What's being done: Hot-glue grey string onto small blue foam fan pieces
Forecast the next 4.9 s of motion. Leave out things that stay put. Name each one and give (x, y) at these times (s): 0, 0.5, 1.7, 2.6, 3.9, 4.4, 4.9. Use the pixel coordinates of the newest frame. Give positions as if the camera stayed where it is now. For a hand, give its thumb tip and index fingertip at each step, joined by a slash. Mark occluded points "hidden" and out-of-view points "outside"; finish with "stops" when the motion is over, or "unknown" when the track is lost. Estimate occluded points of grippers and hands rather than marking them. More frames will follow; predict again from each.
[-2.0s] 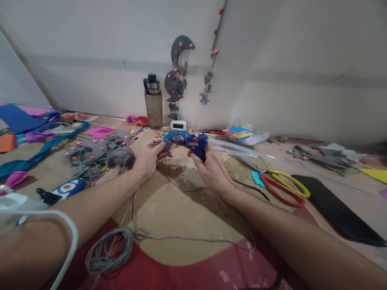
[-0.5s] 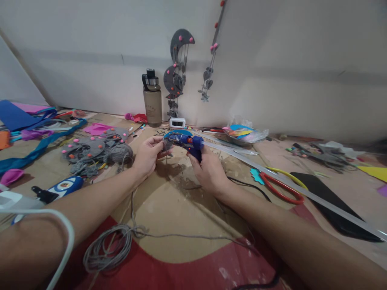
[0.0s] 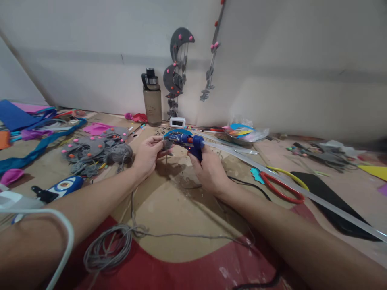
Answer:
blue hot glue gun: (192, 143) (197, 142) (205, 152) stops
blue foam crescent partly wrapped in grey string: (175, 135) (171, 132) (180, 139) (180, 140) stops
left hand: (168, 141)/(164, 140) (163, 138)/(160, 138) (172, 144)/(171, 142) (170, 141)/(167, 141) (171, 143)/(174, 144) stops
right hand: (191, 153)/(191, 145) (194, 152)/(195, 145) (176, 148)/(176, 150) (182, 147)/(180, 151) (185, 145)/(185, 150) (188, 145)/(188, 148) (185, 147)/(184, 150)

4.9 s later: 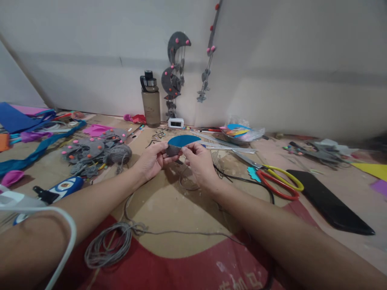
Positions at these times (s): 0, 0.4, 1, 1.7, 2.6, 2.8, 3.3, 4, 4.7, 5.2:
long grey string: (183, 182) (183, 182) (186, 183) (188, 180) (192, 175) (191, 179) stops
left hand: (169, 145)/(171, 144) (170, 143)/(172, 145) (173, 146)/(174, 144) (170, 141)/(168, 140) (171, 136)/(171, 135) (171, 136)/(170, 136) (168, 140)/(167, 137) (172, 139)/(171, 138) (177, 142)/(176, 139) (177, 142)/(177, 143)
right hand: (183, 147)/(183, 150) (183, 146)/(183, 150) (185, 145)/(185, 148) (185, 144)/(186, 148) (186, 140)/(190, 144) (185, 140)/(188, 145) (183, 141)/(186, 146) (183, 142)/(185, 147) (186, 140)/(190, 145) (184, 141)/(189, 146)

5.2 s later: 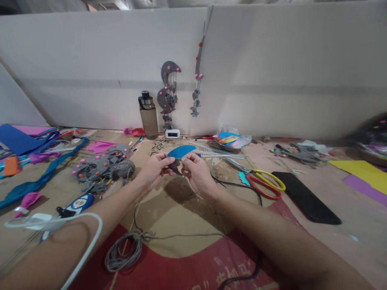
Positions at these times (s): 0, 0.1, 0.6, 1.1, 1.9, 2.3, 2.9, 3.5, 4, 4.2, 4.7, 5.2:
blue foam crescent partly wrapped in grey string: (179, 153) (181, 152) (182, 151) (185, 149) (172, 153) (174, 153) (175, 152) (170, 148) (156, 148) (158, 148) (171, 153) (172, 153)
long grey string: (190, 191) (191, 191) (191, 192) (191, 191) (193, 200) (194, 200) (190, 199) (188, 196) (164, 182) (171, 213) stops
left hand: (176, 159)/(177, 158) (177, 159)/(177, 157) (173, 153)/(173, 157) (167, 153)/(163, 153) (177, 161)/(175, 164) (179, 161)/(177, 158) (177, 157)/(174, 160) (172, 153)/(170, 156) (157, 151)/(156, 152) (157, 153)/(157, 152) (168, 158)/(171, 157) (169, 159)/(172, 158)
right hand: (182, 158)/(186, 161) (183, 157)/(187, 160) (185, 156)/(189, 160) (187, 153)/(189, 156) (180, 161)/(178, 160) (182, 160)/(184, 159) (182, 159)/(181, 158) (179, 161)/(182, 155) (167, 183)/(167, 187) (161, 199)/(167, 197) (182, 162)/(179, 157) (182, 162)/(180, 160)

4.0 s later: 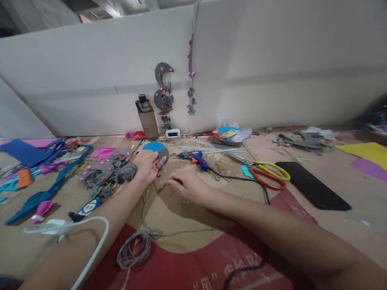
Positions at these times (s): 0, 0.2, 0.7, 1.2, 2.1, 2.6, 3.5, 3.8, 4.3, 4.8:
blue foam crescent partly wrapped in grey string: (157, 149) (159, 149) (171, 153) (172, 153) (173, 154) (174, 154) (168, 152) (163, 150) (159, 149) (159, 149)
long grey string: (167, 181) (177, 211) (176, 211) (176, 212) stops
left hand: (158, 152)/(157, 153) (158, 154)/(158, 153) (169, 158)/(172, 156) (170, 159)/(173, 158) (171, 160)/(174, 158) (171, 160)/(174, 159) (169, 156)/(168, 159) (166, 154)/(164, 156) (162, 153)/(160, 155) (163, 153)/(161, 156)
right hand: (169, 182)/(170, 186) (165, 198)/(170, 196) (182, 161)/(179, 156) (183, 161)/(180, 159) (184, 161)/(182, 159) (184, 161)/(182, 159) (186, 159)/(187, 162) (184, 162)/(185, 166) (189, 152)/(190, 154) (187, 161)/(191, 159)

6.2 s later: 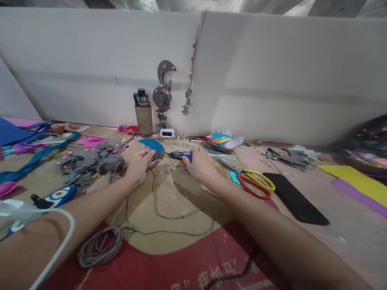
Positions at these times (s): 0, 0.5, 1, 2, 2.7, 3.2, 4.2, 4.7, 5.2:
blue hot glue gun: (185, 156) (186, 156) (183, 155) (176, 151) (174, 153) (174, 154) (175, 153) (178, 153) (179, 153)
right hand: (183, 158)/(186, 155) (186, 163)/(191, 162) unknown

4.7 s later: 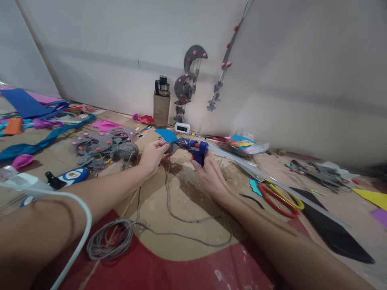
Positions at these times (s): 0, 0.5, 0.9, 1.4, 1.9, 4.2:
blue foam crescent partly wrapped in grey string: (168, 137) (167, 136) (167, 135) (166, 135) (166, 136) (176, 141)
long grey string: (170, 213) (170, 213) (170, 213) (170, 213) (170, 213) (175, 203)
right hand: (193, 159)/(193, 147) (194, 159)/(194, 148) (196, 158)/(197, 148) (197, 157)/(199, 146) (195, 158)/(196, 148) (187, 148)/(186, 152)

